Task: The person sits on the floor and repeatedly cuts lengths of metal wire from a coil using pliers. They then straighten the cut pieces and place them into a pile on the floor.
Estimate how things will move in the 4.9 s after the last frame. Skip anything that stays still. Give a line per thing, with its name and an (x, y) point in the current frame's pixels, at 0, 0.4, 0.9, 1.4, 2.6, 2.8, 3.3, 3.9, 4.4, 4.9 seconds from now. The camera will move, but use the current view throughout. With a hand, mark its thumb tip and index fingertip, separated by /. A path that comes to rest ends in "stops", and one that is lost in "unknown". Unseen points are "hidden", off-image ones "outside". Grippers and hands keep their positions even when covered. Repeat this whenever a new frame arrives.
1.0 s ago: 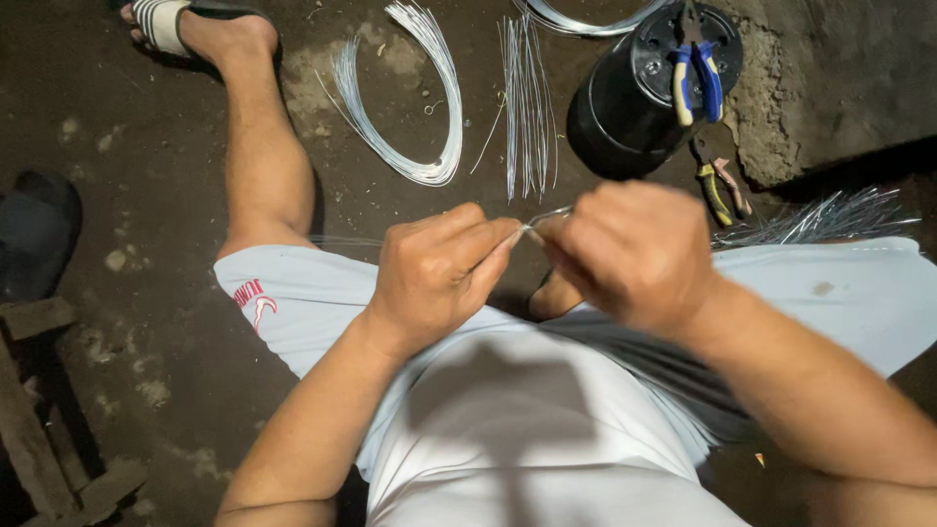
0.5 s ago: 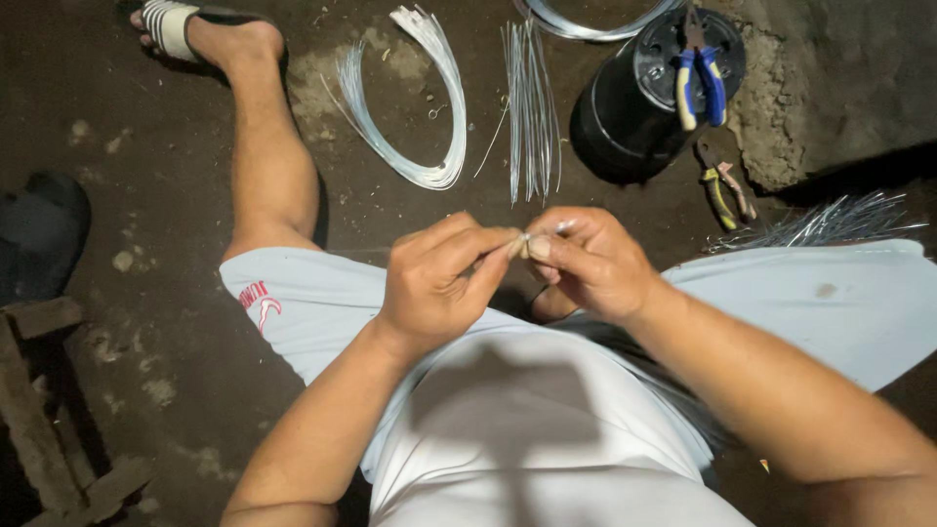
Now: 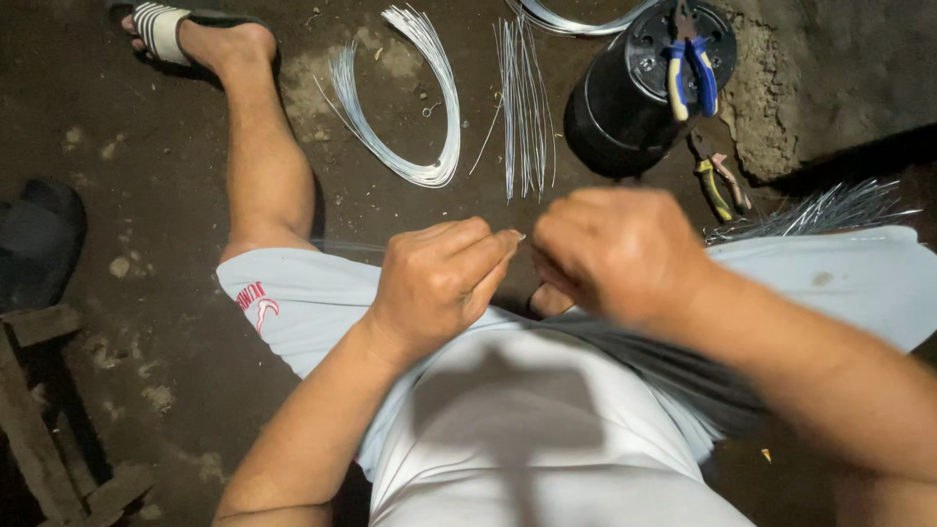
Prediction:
thin bundle of wires with twisted end: (381, 247) (390, 251) (392, 251) (382, 234) (393, 249) (394, 251) (409, 270) (390, 258) (408, 258) (446, 117)
left hand: (507, 256)/(514, 240) (516, 273)/(520, 263) (514, 240)/(513, 224) (494, 255)/(507, 234) (514, 283)/(520, 267) (513, 276)/(516, 261) (526, 334)/(504, 328) (538, 357)/(533, 360) (542, 345)/(526, 341) (540, 227)/(539, 195)
right hand: (539, 270)/(552, 249) (538, 258)/(537, 273) (544, 237)/(530, 252) (542, 252)/(533, 271) (557, 261)/(547, 256) (545, 278)/(545, 252) (574, 345)/(576, 333) (574, 357)/(583, 362) (585, 349)/(588, 340) (574, 236)/(573, 232)

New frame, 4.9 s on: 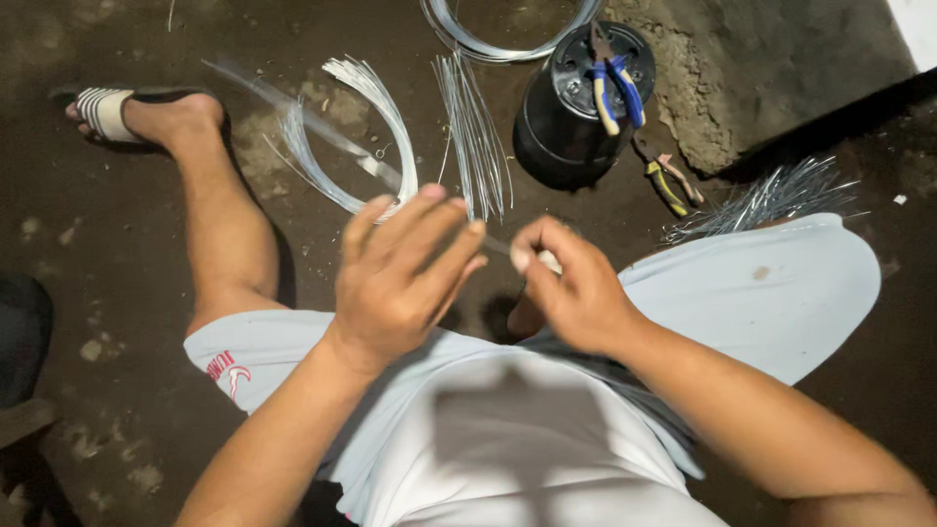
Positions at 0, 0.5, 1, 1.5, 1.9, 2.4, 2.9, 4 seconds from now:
thin bundle of wires with twisted end: (378, 168) (469, 103) (392, 100) (385, 83) (422, 98) (423, 104) (415, 104) (446, 124)
pliers with blue and cream handles: (612, 76) (612, 76) (589, 71) (493, 148) (441, 248) (434, 259) (441, 257) (446, 265)
left hand: (475, 268)/(467, 241) (484, 222)/(486, 211) (417, 210)/(420, 206) (360, 216)/(348, 200) (376, 244)/(365, 225) (392, 245)/(381, 233) (391, 240)/(388, 231) (394, 238)/(413, 244)
right hand: (519, 265)/(519, 261) (516, 168)/(508, 174) (588, 103)/(622, 70) (507, 183)/(516, 181) (466, 274)/(477, 273) (460, 278)/(464, 269) (463, 284)/(463, 273) (467, 284)/(459, 269)

